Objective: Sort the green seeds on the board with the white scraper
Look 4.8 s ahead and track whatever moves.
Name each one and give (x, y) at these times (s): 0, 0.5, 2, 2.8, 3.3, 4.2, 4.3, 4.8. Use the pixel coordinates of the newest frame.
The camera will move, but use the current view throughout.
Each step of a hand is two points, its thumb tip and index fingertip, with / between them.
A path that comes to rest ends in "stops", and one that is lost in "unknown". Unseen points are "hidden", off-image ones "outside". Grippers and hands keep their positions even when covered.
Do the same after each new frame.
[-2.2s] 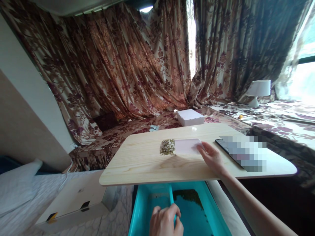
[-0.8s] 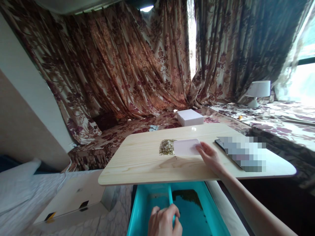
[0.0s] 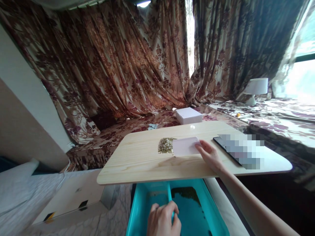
white plastic scraper: (186, 146) (186, 148) (191, 167) (185, 146) (185, 148) (184, 148) stops
right hand: (195, 144)/(194, 144) (195, 145)/(194, 144) (203, 165)/(200, 163) (193, 145)/(191, 145) (194, 146)/(192, 146) (194, 148)/(191, 146) stops

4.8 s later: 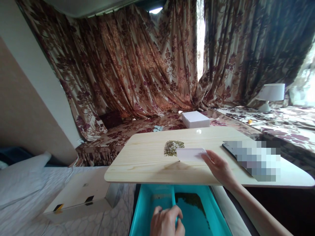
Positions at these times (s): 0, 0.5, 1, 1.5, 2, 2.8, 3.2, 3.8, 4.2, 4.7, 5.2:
white plastic scraper: (191, 155) (190, 156) (190, 157) (194, 157) (195, 159) (191, 157) (192, 161) (205, 161) (202, 147) (198, 150) (194, 159)
teal two-compartment tub: (179, 212) (179, 213) (178, 212) (178, 216) (178, 220) (177, 216) (175, 213) (183, 214) (200, 215) hidden hidden
left hand: (175, 221)/(183, 218) (175, 221)/(182, 218) (174, 221)/(182, 218) (174, 217)/(181, 217) (172, 216)/(179, 216) (172, 217)/(179, 216) (170, 218)/(177, 215) (179, 222)/(187, 219) (196, 229)/(204, 225) unknown
right hand: (201, 154)/(197, 152) (201, 156)/(196, 153) (200, 158)/(197, 156) (204, 159)/(201, 157) (206, 160)/(203, 158) (201, 157)/(198, 156) (202, 162)/(200, 163) (219, 164)/(216, 162) (211, 149)/(209, 147) (206, 152)/(205, 152) (203, 161)/(203, 162)

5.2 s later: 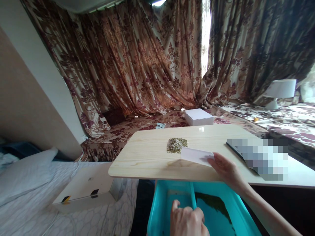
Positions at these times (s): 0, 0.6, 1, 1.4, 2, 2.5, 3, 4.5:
white plastic scraper: (197, 156) (198, 161) (194, 174) (199, 158) (195, 153) (193, 164) (197, 153) (196, 153)
teal two-compartment tub: hidden (200, 212) (200, 213) (200, 213) (200, 214) (201, 216) (199, 216) (182, 214)
right hand: (207, 159)/(207, 159) (209, 165)/(210, 166) (205, 177)/(206, 178) (210, 161)/(209, 162) (205, 156)/(202, 156) (204, 166)/(202, 165) (207, 158)/(206, 158) (206, 154)/(204, 153)

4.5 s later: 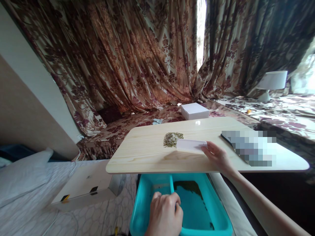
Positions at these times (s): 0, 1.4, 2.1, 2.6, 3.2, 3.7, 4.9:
white plastic scraper: (191, 146) (186, 170) (188, 146) (184, 164) (188, 142) (189, 143) (187, 149)
teal two-compartment tub: (179, 203) (195, 198) (197, 205) (196, 200) (191, 199) (193, 200) (192, 198)
left hand: (175, 204)/(182, 205) (194, 208)/(197, 206) (193, 207)/(198, 207) (193, 207)/(197, 206) (188, 206)/(194, 205) (189, 206)/(195, 206) (191, 208)/(195, 206)
right hand: (201, 147)/(199, 146) (198, 168)/(196, 167) (198, 149)/(196, 147) (196, 165)/(192, 164) (198, 143)/(195, 142) (200, 144)/(197, 143) (200, 151)/(198, 149)

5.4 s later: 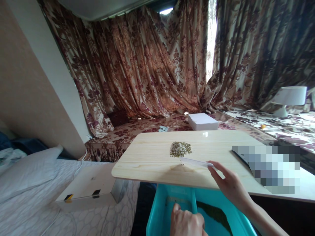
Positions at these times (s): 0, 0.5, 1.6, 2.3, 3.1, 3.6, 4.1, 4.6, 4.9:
white plastic scraper: (196, 163) (191, 158) (194, 164) (190, 161) (192, 164) (192, 164) (193, 169) (195, 174) (187, 164)
right hand: (210, 166)/(206, 164) (204, 162)/(200, 161) (209, 171)/(204, 167) (202, 166)/(196, 163) (206, 169)/(200, 165) (206, 171)/(201, 166) (206, 175)/(200, 170) (205, 181)/(198, 176) (202, 170)/(196, 166)

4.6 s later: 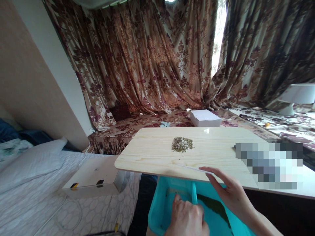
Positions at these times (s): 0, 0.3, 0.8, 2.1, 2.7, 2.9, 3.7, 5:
white plastic scraper: (197, 168) (190, 159) (188, 170) (194, 156) (213, 144) (208, 145) (205, 146) (205, 148)
teal two-compartment tub: (201, 209) (201, 209) (200, 211) (176, 211) (203, 216) (206, 218) stops
left hand: (199, 222)/(202, 218) (198, 220)/(201, 219) (199, 221)/(200, 219) (171, 207)/(177, 210) (196, 217)/(202, 218) (201, 220)/(207, 222) stops
right hand: (208, 175)/(201, 170) (204, 165)/(198, 161) (203, 175)/(196, 171) (204, 159)/(205, 161) (221, 148)/(220, 146) (217, 147)/(216, 146) (216, 149)/(212, 147) (216, 151)/(213, 148)

